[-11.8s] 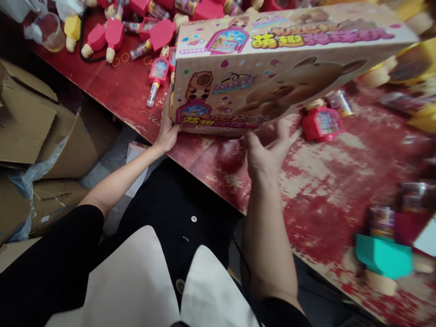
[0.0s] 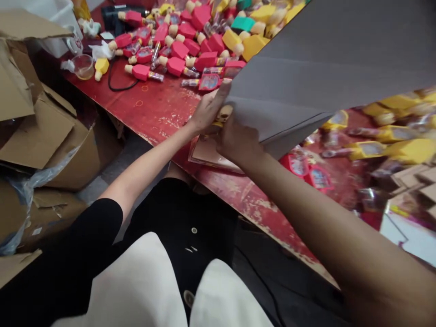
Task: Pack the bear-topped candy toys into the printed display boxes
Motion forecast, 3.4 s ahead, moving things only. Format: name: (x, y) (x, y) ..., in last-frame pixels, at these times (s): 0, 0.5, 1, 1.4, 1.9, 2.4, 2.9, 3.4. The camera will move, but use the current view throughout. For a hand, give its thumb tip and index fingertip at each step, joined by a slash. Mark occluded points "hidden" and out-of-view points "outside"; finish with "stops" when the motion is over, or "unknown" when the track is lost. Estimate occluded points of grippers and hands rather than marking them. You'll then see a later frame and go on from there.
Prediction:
printed display box: (307, 86) (279, 107) (282, 93) (295, 95) (287, 102) (307, 78) (297, 93) (292, 97)
yellow bear-topped candy toy: hidden (229, 119) (225, 119) (226, 119) (226, 118) (226, 120) (235, 125) (226, 118)
left hand: (216, 92)/(226, 110) (241, 94)/(250, 94) (248, 88)/(229, 107) (252, 90)/(231, 104) (238, 95)/(235, 106) (226, 92)/(224, 111) (215, 147)/(216, 137) (215, 165)/(225, 161)

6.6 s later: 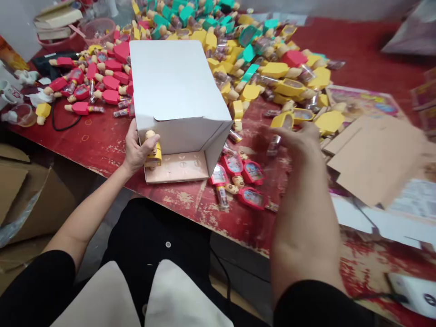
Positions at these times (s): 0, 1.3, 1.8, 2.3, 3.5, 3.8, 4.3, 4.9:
printed display box: (178, 111) hidden (160, 117) (158, 120) (158, 114) (159, 111) (157, 116) (155, 114)
yellow bear-topped candy toy: (155, 144) (138, 138) (141, 149) (140, 149) (133, 145) stops
yellow bear-topped candy toy: (153, 155) (132, 157) stops
red bear-topped candy toy: (219, 176) (217, 174) (249, 173) hidden (151, 147) (149, 145) (152, 145) (155, 145)
right hand: (268, 119)/(265, 119) (210, 178)/(220, 165) (221, 175)/(248, 158) unknown

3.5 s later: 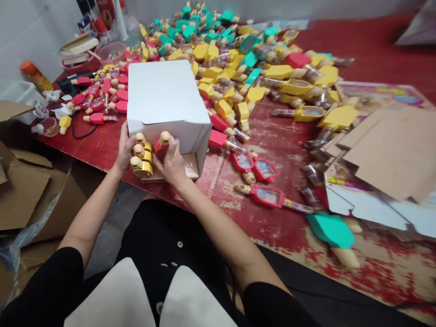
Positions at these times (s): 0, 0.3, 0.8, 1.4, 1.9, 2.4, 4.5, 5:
printed display box: (168, 116) (168, 113) (166, 119) (165, 117) (168, 118) (168, 118) (168, 120) (160, 104)
red bear-topped candy toy: (243, 161) (243, 161) (243, 161) (243, 161) (243, 160) (243, 181) (177, 163) (153, 156)
left hand: (137, 134)/(139, 124) (142, 133)/(137, 134) (149, 139)/(142, 132) (155, 138)/(148, 130) (134, 142)/(136, 119) (223, 178)/(231, 180) (160, 151)/(171, 139) (162, 154)/(166, 132)
right hand: (154, 154)/(165, 136) (152, 153)/(162, 135) (155, 155)/(165, 138) (174, 157)/(176, 139) (233, 161)/(258, 158) unknown

